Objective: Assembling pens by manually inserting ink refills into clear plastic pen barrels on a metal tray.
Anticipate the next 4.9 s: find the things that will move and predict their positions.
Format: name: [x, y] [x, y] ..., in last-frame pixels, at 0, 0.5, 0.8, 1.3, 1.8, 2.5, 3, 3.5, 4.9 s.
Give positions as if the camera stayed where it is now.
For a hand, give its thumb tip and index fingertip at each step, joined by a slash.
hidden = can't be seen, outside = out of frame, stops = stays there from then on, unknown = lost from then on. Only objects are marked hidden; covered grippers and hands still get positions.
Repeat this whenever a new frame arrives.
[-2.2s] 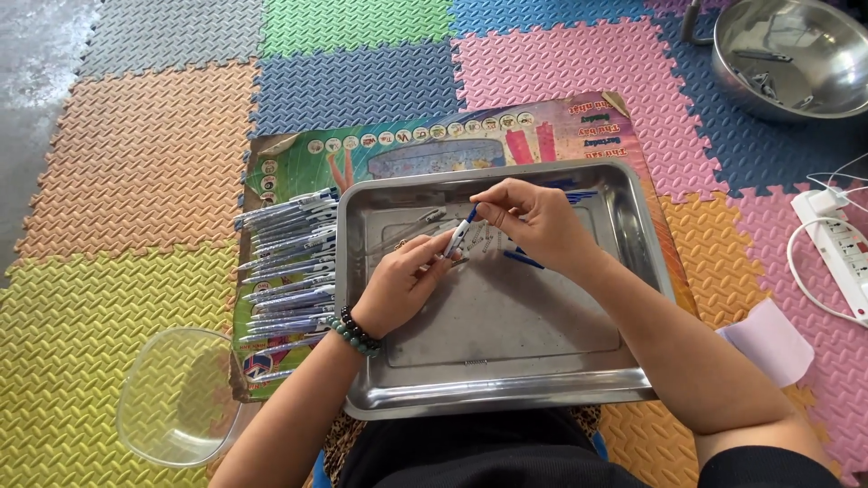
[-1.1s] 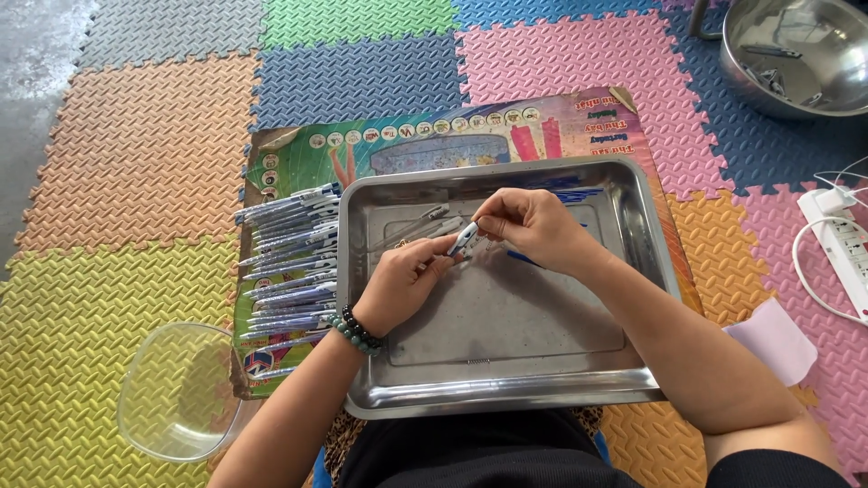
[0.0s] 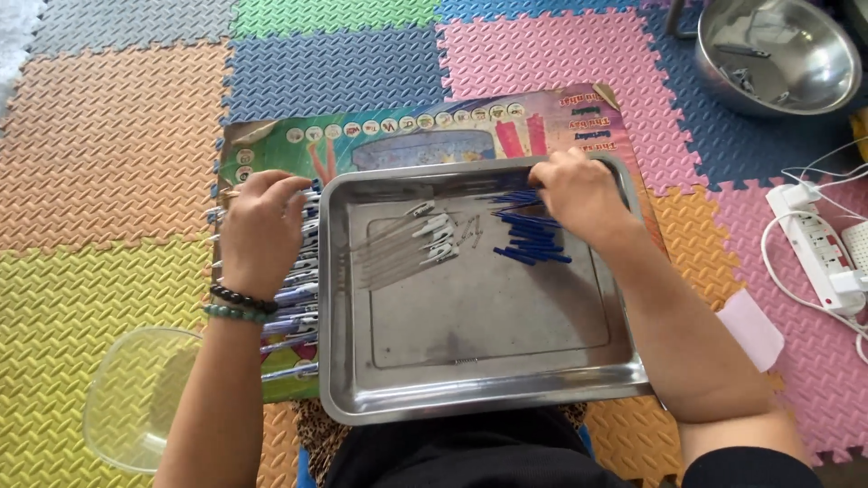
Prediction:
clear pen barrel with white clip: hidden [404, 214] [437, 210] [456, 236] [459, 241] [434, 230] [436, 231] [438, 233] [444, 244]
thin blue ink refill: hidden hidden hidden hidden hidden [513, 208] [512, 203] [482, 192] hidden
left hand: [300, 199]/[308, 184] [377, 233]/[388, 216] [422, 249]/[432, 220] [449, 277]/[453, 227] [453, 281]/[456, 231] [433, 247]/[434, 225] [435, 250]/[437, 227] [436, 253]/[438, 226] [442, 265]/[447, 235]
right hand: [540, 193]/[543, 184] [504, 206]/[504, 201] [499, 181]/[498, 173] [477, 207]/[475, 195] [475, 208]/[475, 199] [534, 206]/[537, 206] [521, 215]/[538, 214] [499, 190]/[494, 186] [490, 211]/[494, 201]

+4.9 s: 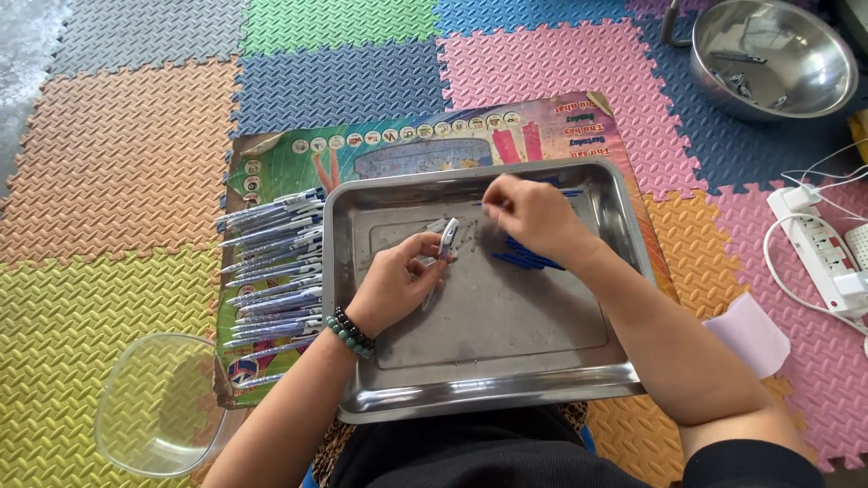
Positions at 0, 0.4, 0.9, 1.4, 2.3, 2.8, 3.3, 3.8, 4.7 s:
clear pen barrel with white clip: [443, 248] [449, 251] [449, 246] [445, 246] [444, 238] [445, 239] [446, 240] [449, 240] [284, 203]
left hand: [442, 269]/[447, 239] [444, 274]/[450, 241] [445, 266]/[447, 233] [439, 262]/[446, 235] [437, 253]/[443, 235] [438, 251]/[447, 235] [440, 250]/[446, 233] [441, 251]/[449, 232] [289, 213]/[294, 193]
right hand: [488, 216]/[492, 205] [483, 195]/[485, 183] [484, 197]/[484, 185] [484, 199]/[485, 198] [488, 199]/[486, 207] [476, 215]/[472, 225] [477, 213]/[490, 232] [480, 205]/[483, 241] [516, 207]/[520, 204]

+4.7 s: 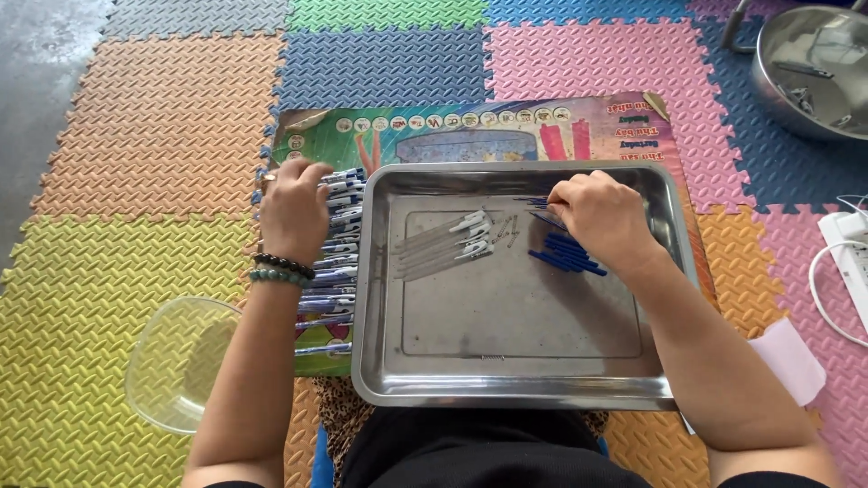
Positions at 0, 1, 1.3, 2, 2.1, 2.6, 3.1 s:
clear pen barrel with white clip: hidden [470, 218] [497, 235] [490, 236] stops
thin blue ink refill: hidden hidden hidden hidden hidden [537, 203] [552, 184]
left hand: [324, 191]/[331, 172] [459, 240]/[467, 223] [486, 260]/[495, 240] [489, 257]/[493, 239] [484, 254]/[487, 236] [476, 255]/[478, 227] [479, 259]/[482, 230]
right hand: [553, 206]/[557, 204] [526, 197]/[531, 186] [531, 196]/[536, 189] [527, 209]/[523, 207] [545, 206]/[544, 200] [542, 217]/[538, 204] [538, 195]/[535, 189]

